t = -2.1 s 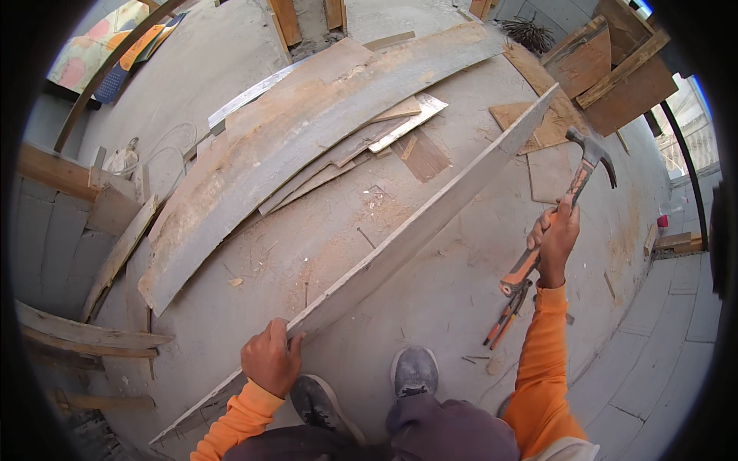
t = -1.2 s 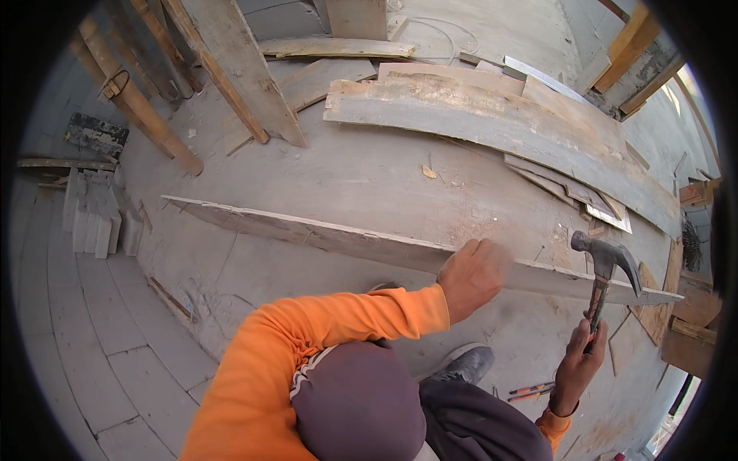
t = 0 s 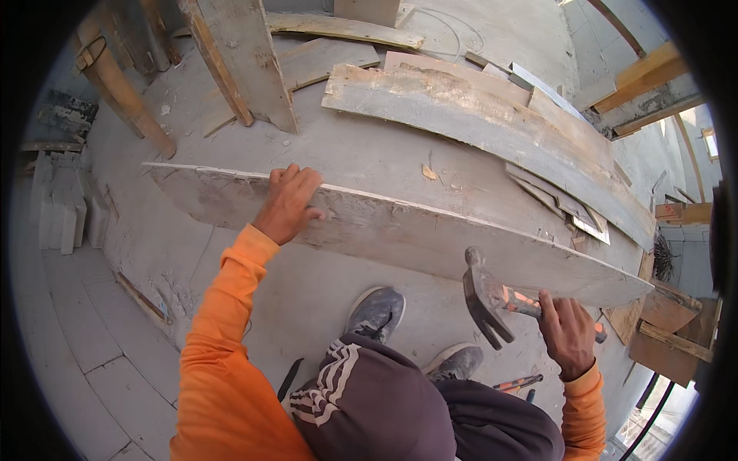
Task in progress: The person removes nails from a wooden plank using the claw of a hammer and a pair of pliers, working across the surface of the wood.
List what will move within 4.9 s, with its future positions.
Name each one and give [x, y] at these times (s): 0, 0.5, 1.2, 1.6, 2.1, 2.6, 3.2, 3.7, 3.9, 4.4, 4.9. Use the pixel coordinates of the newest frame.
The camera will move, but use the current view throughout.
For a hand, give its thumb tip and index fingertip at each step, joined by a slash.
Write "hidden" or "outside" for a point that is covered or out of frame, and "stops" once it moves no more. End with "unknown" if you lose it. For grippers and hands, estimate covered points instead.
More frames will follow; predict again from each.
long worn plywood plank: [398, 233] [399, 229] [395, 227] [394, 229] [395, 232] [391, 229] [360, 213] [372, 211] [369, 215] [382, 217] [433, 242]
orange and black claw hammer: [528, 305] [504, 273] [502, 281] [501, 284] [506, 261] [506, 270] [396, 255] [388, 239] [376, 254] [400, 230] [459, 235]
left hand: [323, 217]/[321, 188] [324, 217]/[323, 189] [325, 217]/[324, 186] [326, 220]/[325, 189] [326, 220]/[325, 191] [328, 217]/[327, 192] [337, 209]/[341, 176] [338, 206]/[342, 174] [337, 204]/[342, 175] [338, 207]/[343, 175] [326, 219]/[324, 190]
right hand: [544, 311]/[543, 289] [526, 270]/[500, 261] [527, 271]/[499, 270] [529, 265]/[495, 271] [533, 255]/[504, 250] [528, 266]/[504, 254] [437, 257]/[375, 247] [432, 243]/[374, 227] [430, 259]/[363, 236] [443, 243]/[387, 219] [461, 255]/[483, 248]

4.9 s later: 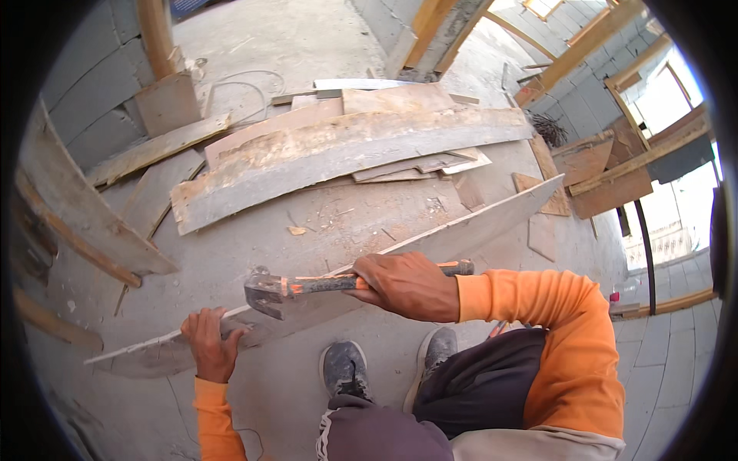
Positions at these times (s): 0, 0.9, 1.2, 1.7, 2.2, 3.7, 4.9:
long worn plywood plank: [334, 294] [450, 256] [450, 248] [459, 236] [388, 253] [372, 249] [367, 250]
orange and black claw hammer: [344, 282] [409, 282] [477, 228] [480, 211] [482, 200] [413, 278] [409, 249]
left hand: [243, 333]/[225, 313] [241, 327]/[215, 319] [335, 290]/[325, 277] [396, 279]/[393, 253] [257, 311]/[219, 290] [289, 268]/[284, 242] [289, 267]/[287, 245]
right hand: [356, 296]/[370, 276] [412, 288]/[414, 278] [487, 233]/[491, 230] [492, 213]/[493, 212] [493, 208]/[499, 204] [418, 259]/[423, 252] [415, 231]/[420, 223]

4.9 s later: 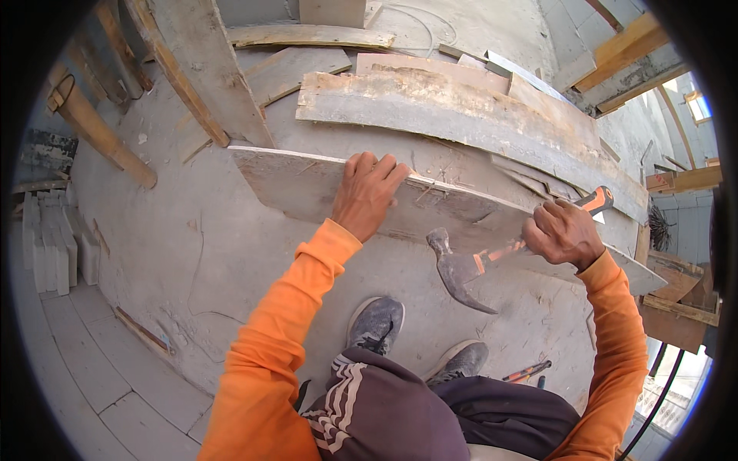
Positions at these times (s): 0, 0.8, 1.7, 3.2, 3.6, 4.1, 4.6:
long worn plywood plank: [479, 225] [474, 226] [483, 221] [397, 207] [389, 211] [360, 226] [373, 238]
orange and black claw hammer: [517, 247] [466, 284] [498, 241] [507, 187] [506, 175] [386, 169] [367, 137]
left hand: [393, 199]/[405, 177] [395, 199]/[405, 173] [398, 198]/[408, 172] [290, 171]/[256, 154] [277, 175]/[259, 168] [271, 184]/[246, 197] [277, 190]/[251, 205]
right hand: [530, 233]/[540, 229] [482, 279]/[500, 277] [504, 246]/[521, 244] [498, 202]/[501, 193] [497, 183]/[506, 188] [395, 196]/[391, 162] [381, 168]/[374, 128]

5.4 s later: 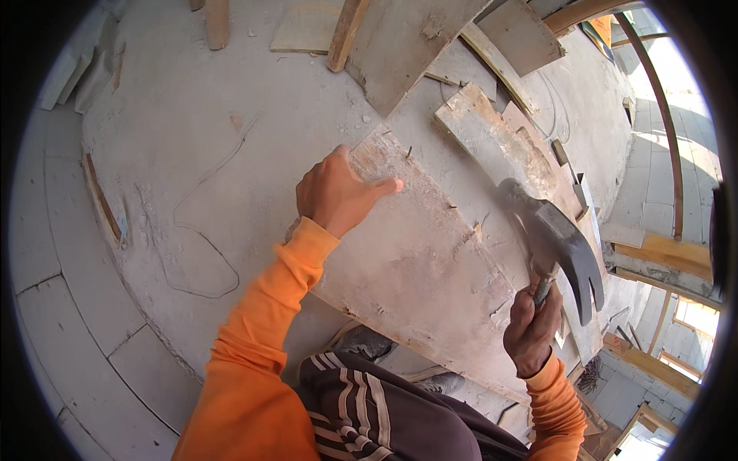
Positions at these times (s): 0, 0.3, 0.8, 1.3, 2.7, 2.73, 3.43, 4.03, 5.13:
long worn plywood plank: [467, 311] [463, 303] [465, 310] [463, 312] [462, 304] [462, 306] [464, 317] [463, 311] [440, 287]
orange and black claw hammer: [544, 282] [515, 279] [526, 256] [527, 274] [530, 200] [543, 214] [487, 229] [495, 230] [508, 228]
left hand: [398, 189]/[353, 174] [401, 183]/[354, 172] [404, 188]/[356, 181] [394, 191]/[346, 183] [361, 152]/[351, 176] [361, 153]/[351, 177] [366, 159]/[358, 181] stops
right hand: [523, 293]/[541, 266] [510, 294]/[522, 269] [518, 282]/[535, 249] [513, 291]/[528, 264] [515, 238]/[531, 183] [518, 242]/[537, 187] [495, 256]/[504, 209] [486, 252]/[500, 208] [473, 254]/[503, 221]

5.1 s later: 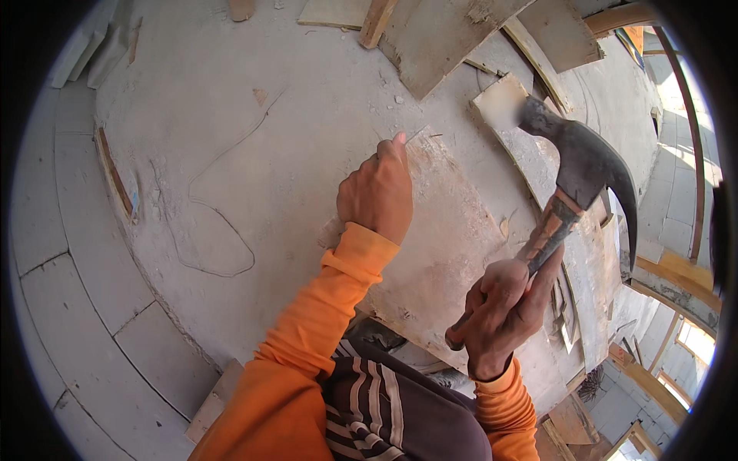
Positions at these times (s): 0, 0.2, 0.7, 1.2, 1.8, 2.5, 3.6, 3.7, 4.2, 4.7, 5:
long worn plywood plank: [467, 288] [446, 287] [454, 279] [453, 280] [494, 306] [503, 316] [453, 289] [502, 318] [501, 319] [481, 310] [477, 321]
orange and black claw hammer: [547, 236] [484, 212] [529, 221] [540, 238] [461, 203] [504, 225] [526, 233] [488, 223] [465, 196] [502, 402] [472, 430]
left hand: [403, 145]/[390, 163] [403, 144]/[390, 164] [399, 144]/[387, 164] [395, 143]/[383, 161] [400, 140]/[388, 159] [395, 139]/[383, 155] [398, 146]/[386, 153] [398, 146]/[386, 154] [386, 151]/[374, 156] [369, 125]/[355, 129] [378, 110]/[350, 114]
right hand: [509, 261]/[541, 228] [483, 240]/[511, 205] [504, 240]/[541, 212] [496, 256]/[542, 229] [468, 237]/[499, 204] [470, 243]/[504, 209] [481, 246]/[524, 214] [468, 240]/[502, 204] [459, 232]/[485, 192] [493, 414]/[497, 415] [466, 427]/[472, 429]

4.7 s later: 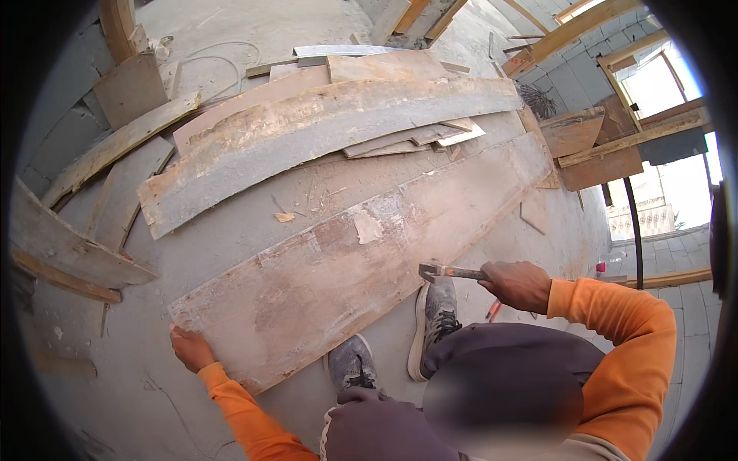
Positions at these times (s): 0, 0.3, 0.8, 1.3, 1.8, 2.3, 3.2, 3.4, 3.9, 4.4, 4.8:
long worn plywood plank: [381, 248] [400, 247] [399, 227] [470, 230] [474, 221] [474, 213] [458, 207] [440, 202] [441, 203] [442, 204] [453, 201]
orange and black claw hammer: [475, 274] [523, 282] [492, 278] [492, 278] [492, 278] [492, 278] [488, 274] [486, 255] [451, 232] [454, 226] [513, 238]
left hand: [176, 324]/[182, 328] [162, 320]/[170, 330] [135, 357]/[146, 372] [120, 367]/[126, 366] unknown
right hand: [485, 288]/[495, 277] [517, 286]/[524, 278] [506, 222]/[523, 210] [494, 226]/[502, 207] [406, 295]/[423, 274] [385, 307]/[382, 294] [489, 266]/[488, 270] [496, 255]/[481, 253] [449, 233]/[445, 236] [448, 226]/[442, 230] [515, 234]/[503, 237]

